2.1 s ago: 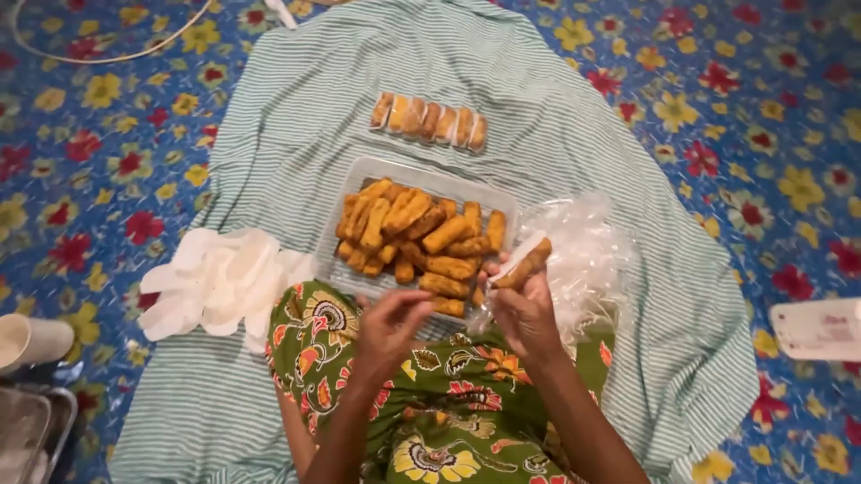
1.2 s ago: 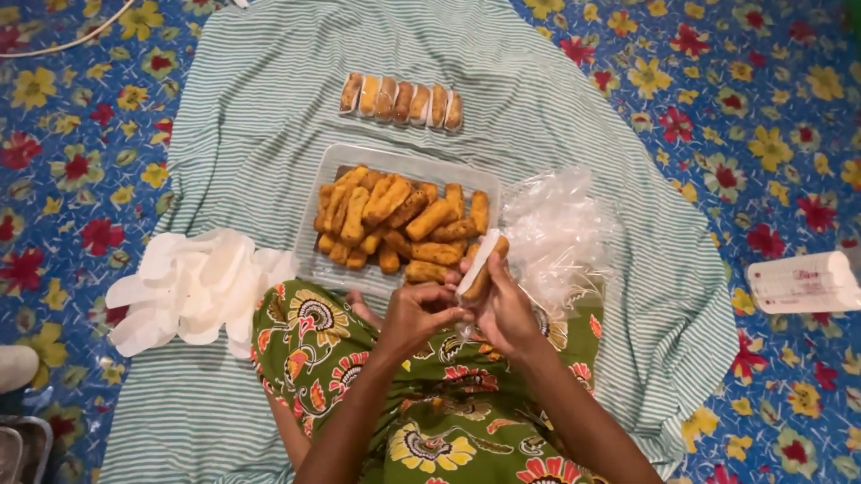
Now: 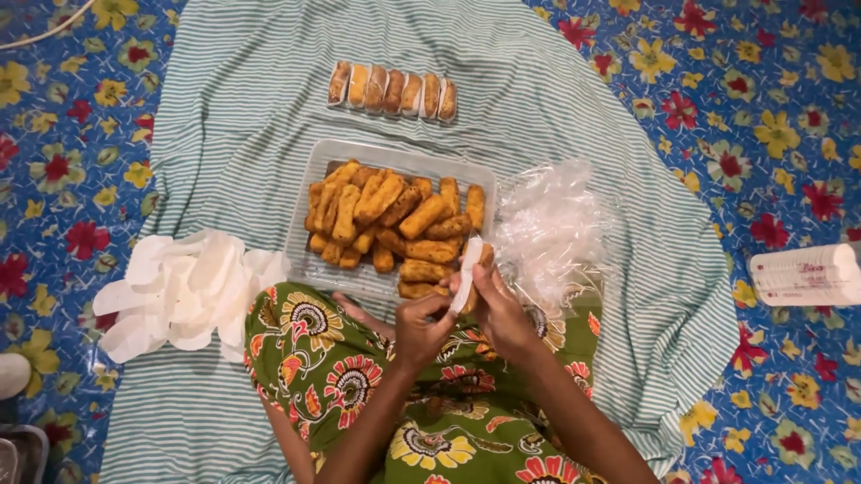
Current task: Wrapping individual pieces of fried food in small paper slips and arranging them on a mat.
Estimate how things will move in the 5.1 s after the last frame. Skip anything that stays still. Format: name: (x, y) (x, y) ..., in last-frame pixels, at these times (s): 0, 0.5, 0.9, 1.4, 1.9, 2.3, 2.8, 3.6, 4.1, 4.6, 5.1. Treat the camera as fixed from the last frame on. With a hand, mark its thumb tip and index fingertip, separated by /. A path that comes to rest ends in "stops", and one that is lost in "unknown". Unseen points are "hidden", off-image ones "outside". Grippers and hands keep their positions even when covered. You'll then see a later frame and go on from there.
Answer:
fried snack in paper slip and clear wrapper: (471, 276) (470, 300) (468, 303) (468, 312) (461, 314) (456, 315) (456, 313) (452, 331) (460, 331) (455, 324) (458, 315)
left hand: (458, 309)/(458, 311) (462, 334)/(463, 322) (466, 336)/(461, 310) (457, 321)/(456, 302) (448, 306)/(439, 278) (444, 287)/(440, 274) (443, 290)/(434, 296) (424, 290)/(419, 298) (439, 307)/(445, 296) (437, 294)/(440, 294) (430, 305)/(434, 290)
right hand: (483, 265)/(464, 260) (474, 293)/(461, 286) (460, 335)/(473, 288) (455, 359)/(463, 301) (452, 354)/(455, 303) (455, 353)/(450, 296) (478, 339)/(466, 281) (466, 368)/(446, 321) (472, 371)/(454, 331) (466, 362)/(448, 324) (462, 356)/(450, 320)

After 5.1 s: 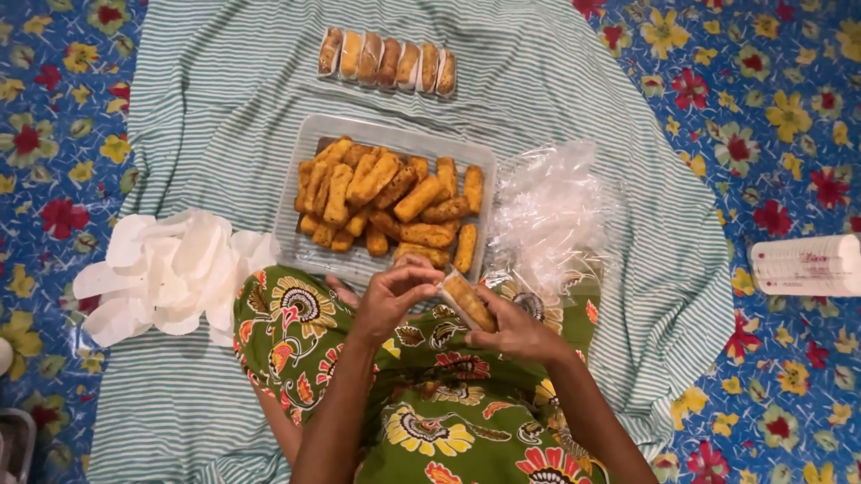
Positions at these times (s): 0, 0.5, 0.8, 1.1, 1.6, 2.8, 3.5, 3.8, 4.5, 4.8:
left hand: (439, 290)/(443, 275) (420, 277)/(423, 277) (450, 299)/(451, 280) (477, 310)/(457, 271) (482, 312)/(455, 261) (442, 260)/(436, 232) (439, 269)/(425, 243) (484, 320)/(450, 259) (464, 297)/(443, 260) (430, 274)/(423, 258)
right hand: (470, 343)/(458, 306) (471, 350)/(464, 311) (468, 353)/(465, 309) (461, 352)/(464, 300) (470, 351)/(465, 294) (473, 338)/(466, 283) (472, 352)/(469, 295) stops

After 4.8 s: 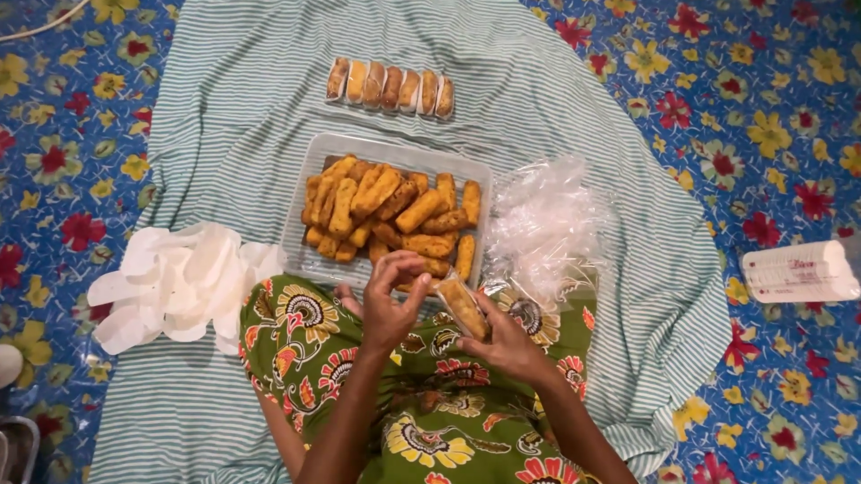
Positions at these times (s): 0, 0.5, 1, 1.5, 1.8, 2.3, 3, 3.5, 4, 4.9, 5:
fried snack in paper slip and clear wrapper: (461, 308) (455, 305) (455, 301) (460, 301) (458, 311) (462, 321) (456, 328) (453, 318) (450, 316) (448, 329) (451, 329)
left hand: (428, 278)/(422, 263) (437, 279)/(432, 279) (461, 286)/(435, 252) (446, 284)/(424, 255) (432, 279)/(420, 259) (433, 307)/(436, 294) (424, 314)/(424, 314) (423, 301)/(424, 303) (394, 284)/(393, 290) (402, 296)/(401, 306) (400, 293)/(405, 293)
right hand: (468, 352)/(467, 299) (457, 346)/(453, 291) (461, 336)/(451, 286) (455, 347)/(453, 291) (460, 357)/(457, 302) (465, 366)/(464, 314) (454, 371)/(453, 314) (451, 360)/(445, 308) (448, 357)/(450, 307) (448, 377)/(443, 320) (451, 376)/(441, 323)

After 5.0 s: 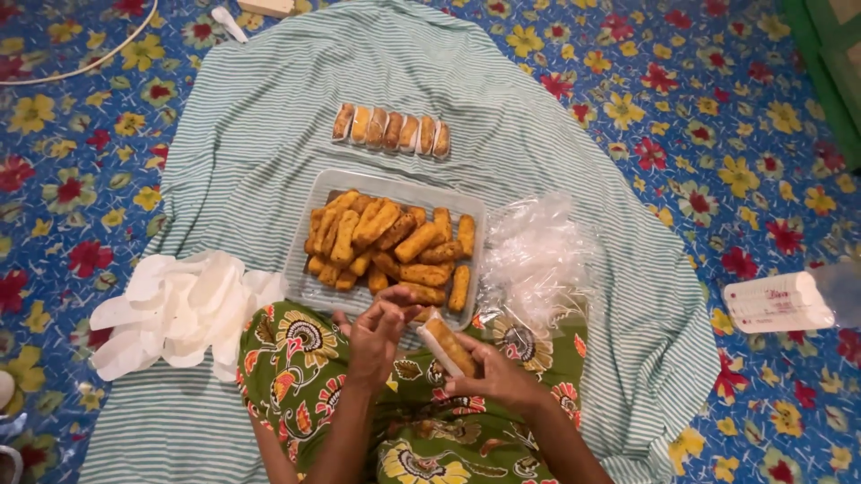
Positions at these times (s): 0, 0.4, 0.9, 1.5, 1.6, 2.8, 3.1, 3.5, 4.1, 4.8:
fried snack in paper slip and clear wrapper: (447, 346) (452, 348) (449, 350) (451, 341) (450, 336) (447, 342) (446, 346) (441, 348) (444, 350) (452, 325)
left hand: (398, 311)/(403, 311) (421, 330)/(418, 333) (405, 315)/(406, 321) (420, 320)/(416, 325) (418, 312)/(415, 322) (435, 317)/(424, 327) (434, 315)/(424, 326) (418, 305)/(415, 315) (426, 312)/(420, 324) (431, 310)/(433, 301)
right hand: (447, 388)/(437, 341) (450, 390)/(441, 336) (448, 392)/(439, 345) (447, 379)/(445, 332) (445, 373)/(450, 328) (452, 374)/(443, 317) (453, 377)/(440, 318) (454, 382)/(437, 324) (454, 378)/(435, 324) (450, 370)/(450, 315)

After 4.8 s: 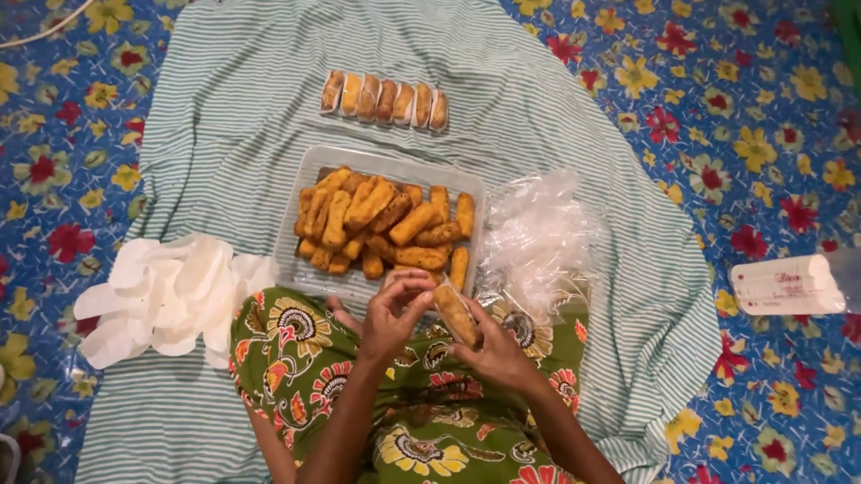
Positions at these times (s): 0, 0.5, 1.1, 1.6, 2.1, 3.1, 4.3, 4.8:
fried snack in paper slip and clear wrapper: (456, 313) (450, 317) (452, 330) (454, 342) (452, 335) (453, 321) (473, 302) (470, 313)
left hand: (434, 298)/(436, 288) (433, 302)/(434, 289) (419, 300)/(436, 301) (424, 325)/(421, 330) (421, 319)/(425, 308) (429, 303)/(429, 289) (467, 335)/(453, 315) (464, 346)/(450, 322)
right hand: (453, 359)/(453, 301) (452, 360)/(449, 301) (451, 372)/(449, 318) (451, 390)/(454, 328) (449, 381)/(449, 324) (452, 366)/(449, 312) (477, 318)/(479, 288) (512, 294)/(481, 273)

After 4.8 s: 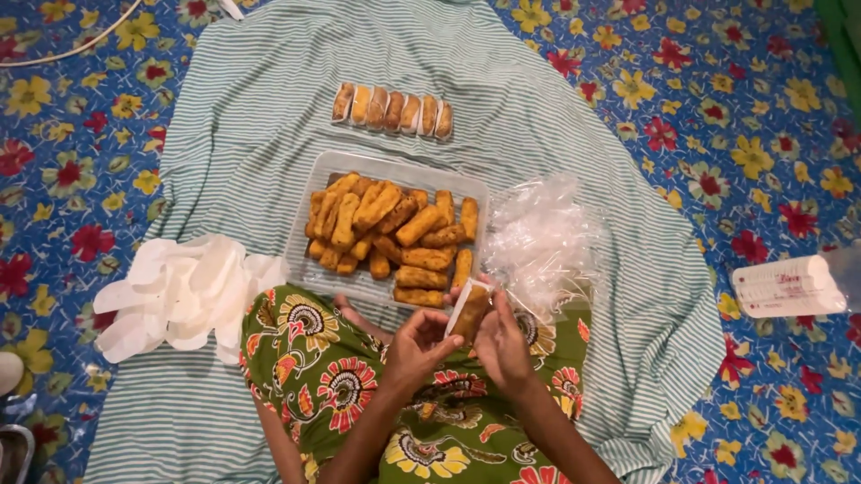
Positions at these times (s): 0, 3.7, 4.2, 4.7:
fried snack in paper slip and clear wrapper: (468, 313) (332, 125) stops
left hand: (462, 345)/(448, 322) (303, 167)/(297, 169) (424, 293)/(412, 275) (509, 329)/(511, 276)

